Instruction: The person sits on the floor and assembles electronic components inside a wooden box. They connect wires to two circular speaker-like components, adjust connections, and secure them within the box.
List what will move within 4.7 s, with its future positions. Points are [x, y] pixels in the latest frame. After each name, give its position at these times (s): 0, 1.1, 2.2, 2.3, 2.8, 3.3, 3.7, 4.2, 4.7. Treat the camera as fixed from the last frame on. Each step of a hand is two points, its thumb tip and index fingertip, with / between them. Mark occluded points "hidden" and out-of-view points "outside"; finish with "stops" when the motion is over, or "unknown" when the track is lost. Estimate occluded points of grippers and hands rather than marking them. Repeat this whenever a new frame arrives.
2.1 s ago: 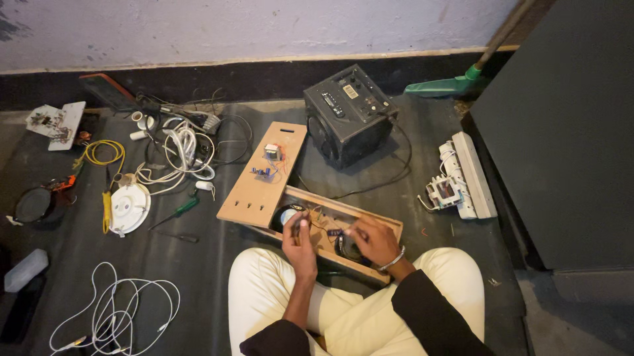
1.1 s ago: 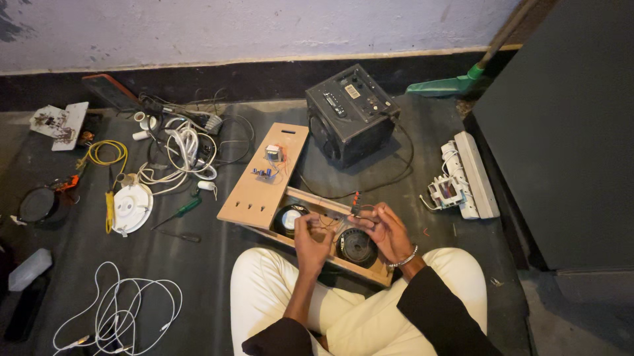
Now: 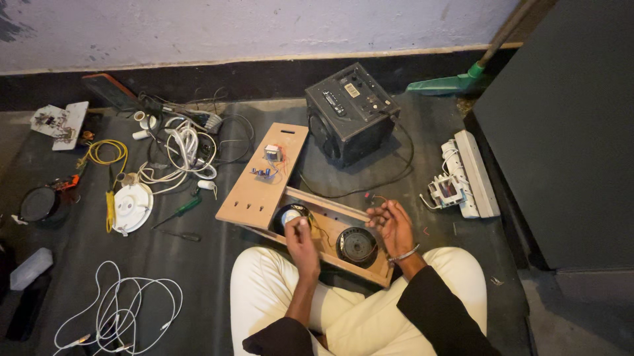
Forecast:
small circuit board with red parts: [372, 199] [360, 202] [358, 202] [358, 202] [358, 202] stops
yellow-green wire bundle: [310, 222] [295, 209] [295, 211] [295, 211] [295, 214] [293, 212] [303, 208] [316, 200] [328, 206]
left hand: [303, 221]/[305, 220] [296, 219]/[297, 215] [288, 219]/[293, 210] [287, 221]/[294, 212] [300, 220]/[303, 218] [307, 220]/[306, 219] [307, 221]/[304, 213] [307, 219]/[305, 212] [323, 216]/[320, 209]
right hand: [392, 203]/[385, 207] [379, 207]/[373, 212] [378, 207]/[371, 211] [378, 207]/[371, 211] [378, 208]/[371, 212] [378, 207]/[370, 211] [377, 208]/[370, 212] [372, 211]/[365, 215] [372, 210]/[365, 214]

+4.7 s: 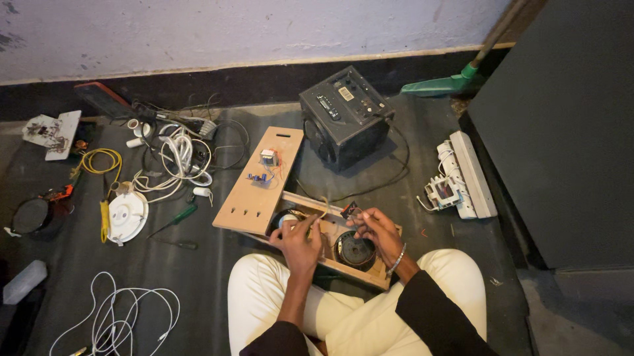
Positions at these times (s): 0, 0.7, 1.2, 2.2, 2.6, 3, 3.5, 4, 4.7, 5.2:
open wooden speaker box: [329, 240] [329, 240] [329, 240] [321, 245] [317, 246] [314, 227] [318, 235] [321, 239] stops
small circuit board with red parts: [350, 210] [351, 209] [339, 221] [342, 237] [334, 236] [343, 228] [351, 238] hidden hidden [352, 234]
yellow-green wire bundle: [322, 211] [306, 201] [293, 208] stops
thin dark speaker wire: [320, 235] [320, 235] [320, 235] [320, 235] [320, 235] [320, 235] [320, 235] [322, 236] [329, 242] [329, 244]
left hand: [318, 221]/[315, 214] [303, 210]/[299, 203] [308, 227]/[307, 227] [329, 260]/[321, 260] [323, 279]/[315, 263] [339, 257]/[327, 251] [342, 272]/[330, 245] [322, 246]/[319, 238] [324, 238]/[324, 239] [324, 248]/[324, 241]
right hand: [367, 214]/[361, 218] [368, 214]/[362, 217] [351, 228]/[349, 229] [347, 234]/[348, 227] [345, 234]/[346, 229] [353, 232]/[358, 231] [347, 247]/[349, 241] [349, 252]/[353, 250] [356, 227]/[356, 230] [358, 234]/[359, 232]

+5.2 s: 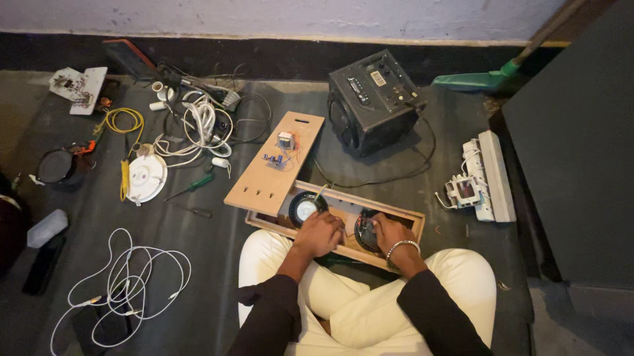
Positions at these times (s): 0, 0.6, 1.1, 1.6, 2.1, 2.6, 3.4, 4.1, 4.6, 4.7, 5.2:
left hand: [338, 233]/[339, 227] [336, 242]/[340, 237] [307, 206]/[308, 208] [305, 208]/[304, 208] [343, 228]/[342, 225] [344, 229]/[342, 225] [342, 220]/[335, 210] [333, 217]/[328, 209] [334, 223]/[335, 216] [333, 226]/[338, 214] [338, 227]/[346, 219]
right hand: [375, 223]/[376, 222] [374, 220]/[370, 220] [377, 228]/[380, 228] [377, 227]/[380, 223] [386, 225]/[393, 226] [391, 223]/[391, 222] [360, 237]/[357, 230] [370, 248]/[366, 242] [370, 249]/[365, 243] [366, 251]/[362, 247] [361, 250]/[353, 245]

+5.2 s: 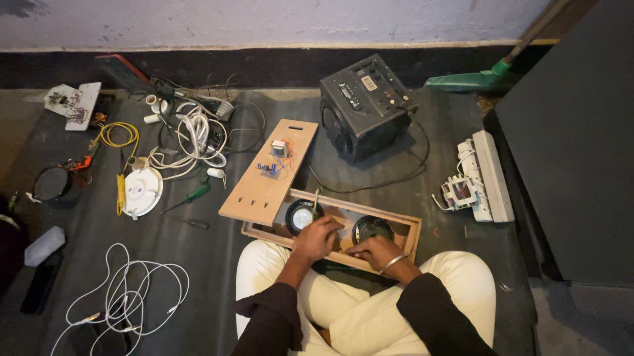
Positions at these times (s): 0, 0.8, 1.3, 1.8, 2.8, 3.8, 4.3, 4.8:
left hand: [334, 233]/[341, 225] [338, 233]/[339, 230] [344, 236]/[344, 233] [358, 233]/[355, 226] [343, 226]/[343, 222] [345, 228]/[345, 226] stops
right hand: [358, 256]/[350, 251] [358, 240]/[358, 225] [363, 234]/[362, 231] [359, 234]/[361, 231] [362, 230]/[362, 224] [365, 242]/[360, 223] [361, 237]/[358, 219] [361, 233]/[358, 218]

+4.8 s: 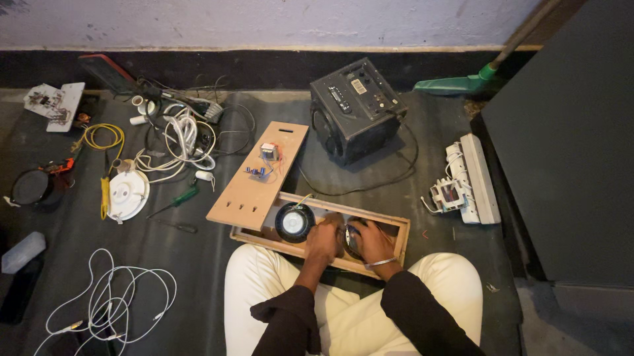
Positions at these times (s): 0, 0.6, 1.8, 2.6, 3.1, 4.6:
left hand: [338, 234]/[338, 227] [342, 231]/[343, 226] [338, 234]/[336, 231] [336, 237]/[341, 225] [337, 251]/[342, 229] [339, 236]/[339, 230]

